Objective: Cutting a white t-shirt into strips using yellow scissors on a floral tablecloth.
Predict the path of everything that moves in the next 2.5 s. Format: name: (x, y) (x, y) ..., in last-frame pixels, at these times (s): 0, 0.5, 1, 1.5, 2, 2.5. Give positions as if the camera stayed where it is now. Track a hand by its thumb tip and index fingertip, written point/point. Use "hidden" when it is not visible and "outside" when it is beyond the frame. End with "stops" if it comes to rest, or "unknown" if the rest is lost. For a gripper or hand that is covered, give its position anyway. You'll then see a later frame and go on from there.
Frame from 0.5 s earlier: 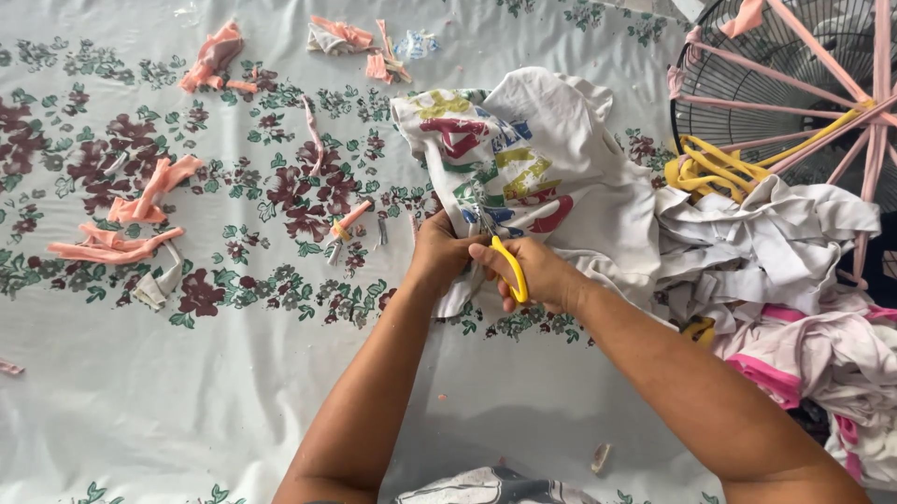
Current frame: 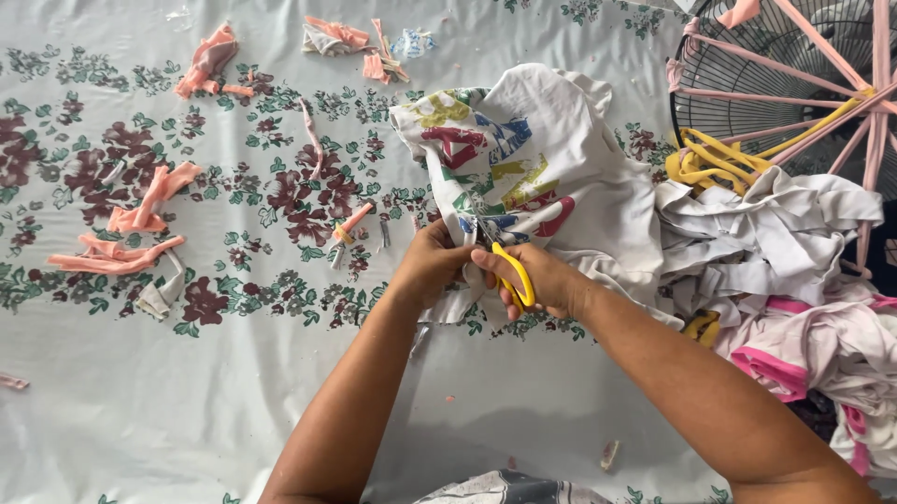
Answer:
yellow-handled scissors: (502, 260) (494, 258) (497, 260) (492, 255) (488, 250) (485, 247)
left hand: (483, 248)/(471, 237) (481, 244)/(472, 240) (478, 254)/(467, 245) (480, 261)/(465, 255) (483, 267)/(468, 257) (482, 274)/(468, 263)
right hand: (479, 251)/(491, 284) (470, 246)/(483, 280) (472, 254)/(491, 282) (466, 255)/(485, 281) (464, 246)/(484, 274) (461, 238)/(478, 272)

